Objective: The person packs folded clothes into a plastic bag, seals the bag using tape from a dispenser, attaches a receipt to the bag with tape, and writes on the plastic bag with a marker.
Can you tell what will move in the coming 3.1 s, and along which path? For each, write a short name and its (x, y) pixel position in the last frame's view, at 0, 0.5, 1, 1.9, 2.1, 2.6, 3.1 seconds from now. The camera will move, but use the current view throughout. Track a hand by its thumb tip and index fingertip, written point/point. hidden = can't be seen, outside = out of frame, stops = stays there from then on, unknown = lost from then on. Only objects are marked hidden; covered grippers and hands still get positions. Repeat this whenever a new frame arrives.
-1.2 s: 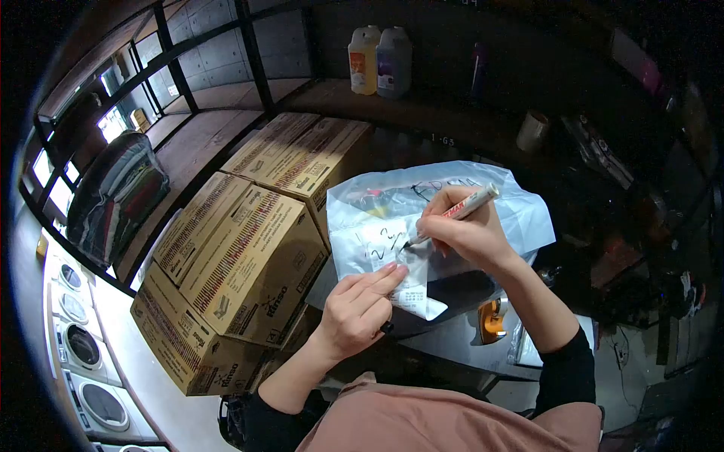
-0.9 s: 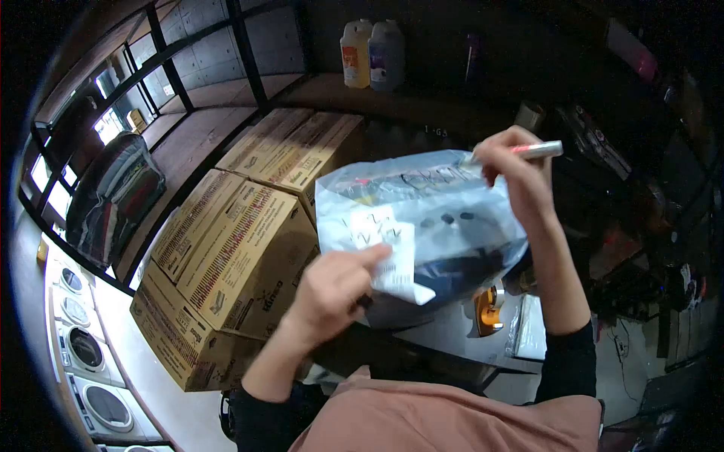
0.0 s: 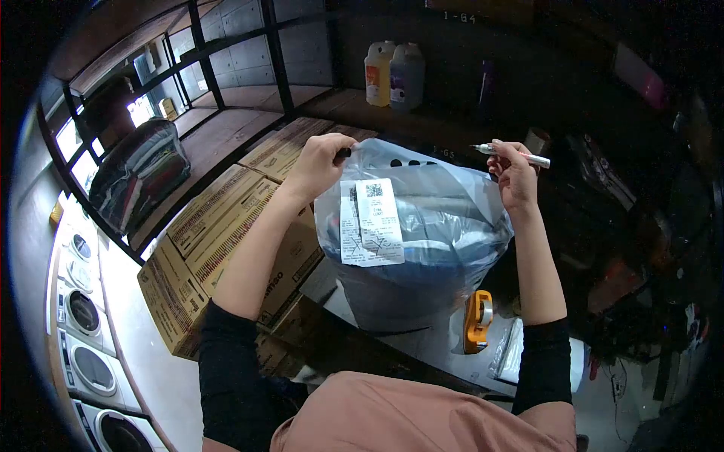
translucent plastic bag of folded clothes: (409, 235) (422, 239) (429, 224) (435, 271) (436, 272) (436, 274) (446, 263)
white marker pen: (512, 155) (544, 150) (524, 200) (531, 296) (532, 302) (536, 304) (545, 317)
black marker cap: (343, 154) hidden hidden hidden hidden hidden (461, 363)
left hand: (353, 157)/(356, 144) (415, 115)/(416, 127) (461, 297)/(454, 282) (447, 373)/(461, 357) (447, 374)/(465, 357) (449, 374)/(461, 357) (452, 369)/(458, 354)
right hand: (496, 143)/(500, 148) (532, 136)/(531, 139) (501, 197)/(504, 197) (507, 295)/(513, 292) (506, 299)/(514, 297) (515, 298)/(523, 298) (522, 324)/(533, 324)

